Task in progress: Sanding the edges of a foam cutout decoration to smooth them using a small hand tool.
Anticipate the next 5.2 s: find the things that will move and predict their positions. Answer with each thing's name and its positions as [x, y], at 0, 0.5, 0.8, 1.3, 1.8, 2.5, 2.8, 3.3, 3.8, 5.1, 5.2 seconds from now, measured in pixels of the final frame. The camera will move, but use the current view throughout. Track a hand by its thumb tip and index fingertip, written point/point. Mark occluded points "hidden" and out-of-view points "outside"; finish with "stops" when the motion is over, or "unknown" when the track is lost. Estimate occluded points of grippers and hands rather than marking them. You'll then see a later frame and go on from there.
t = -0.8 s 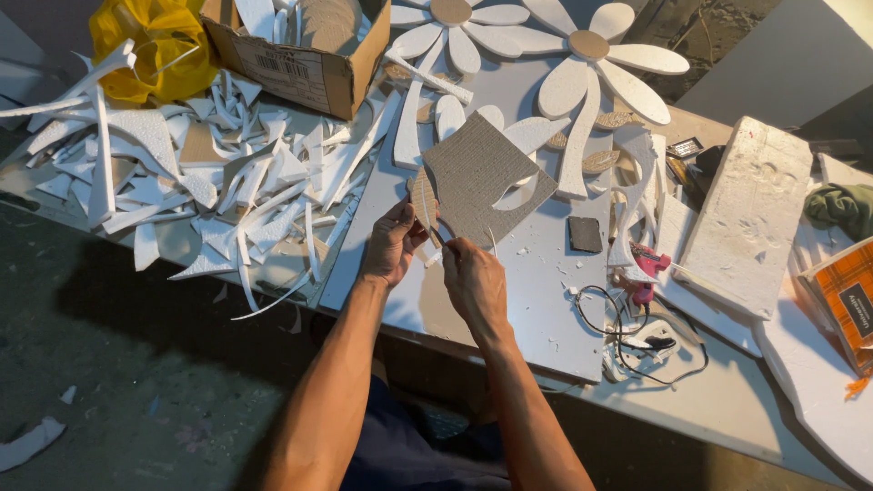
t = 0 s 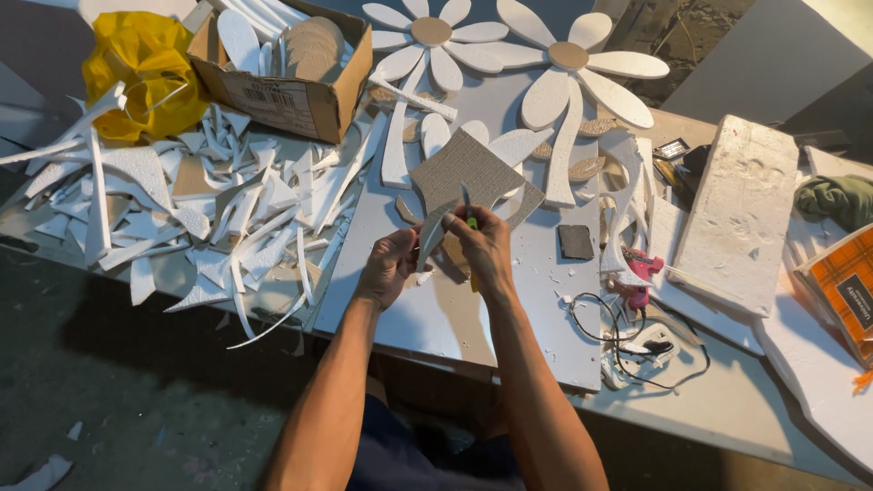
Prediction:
leaf-shaped foam cutout: [432, 232] [428, 219] [416, 211] [395, 228] [396, 225] [402, 224] [422, 242] [446, 222] [414, 223] [406, 222] [406, 223]
knife with yellow-green handle: [472, 225] [478, 249] [465, 255] [457, 242] [438, 245] [451, 255] [455, 234] [494, 221] [459, 243] [439, 247] [438, 247]
left hand: [413, 232]/[425, 228] [421, 227]/[421, 224] [409, 223]/[407, 220] [416, 229]/[410, 224] [414, 227]/[411, 222] [419, 224]/[407, 214] [431, 259]/[437, 260] [429, 234]/[430, 231] [416, 223]/[419, 225] [409, 228]/[409, 244] [409, 227]/[409, 243]
right hand: [447, 216]/[451, 214] [465, 239]/[469, 223] [451, 262]/[456, 239] [444, 245]/[450, 228] [435, 260]/[435, 253] [443, 256]/[442, 252] [429, 230]/[429, 238] [481, 206]/[476, 217] [443, 237]/[437, 241] [443, 257]/[441, 260] [443, 262]/[443, 262]

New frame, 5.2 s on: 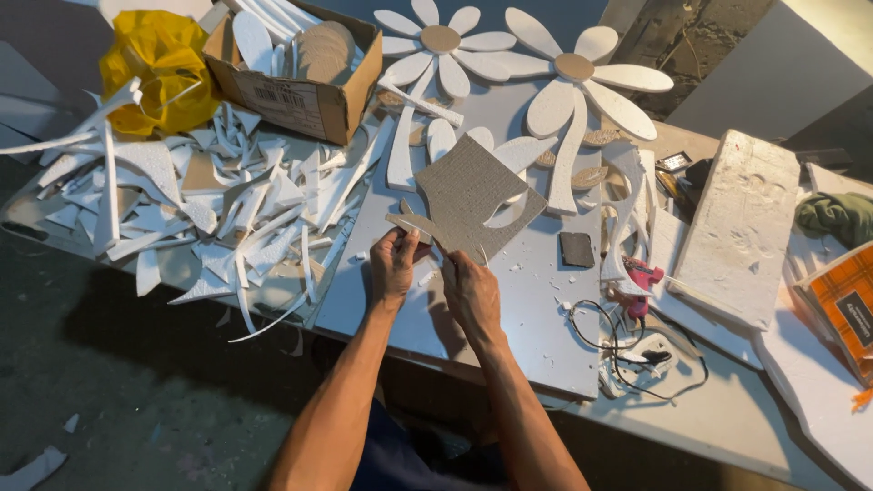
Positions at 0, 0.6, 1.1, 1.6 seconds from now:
leaf-shaped foam cutout: [412, 226] [415, 229] [437, 237] [439, 238]
knife with yellow-green handle: [443, 251] [448, 255] [472, 265] [467, 263]
left hand: [414, 231]/[414, 247] [416, 233]/[418, 243] [433, 242]/[434, 249] [437, 242]/[436, 249]
right hand: [447, 266]/[447, 266] [452, 266]/[446, 269] [474, 279]/[472, 271] [467, 276]/[467, 263]

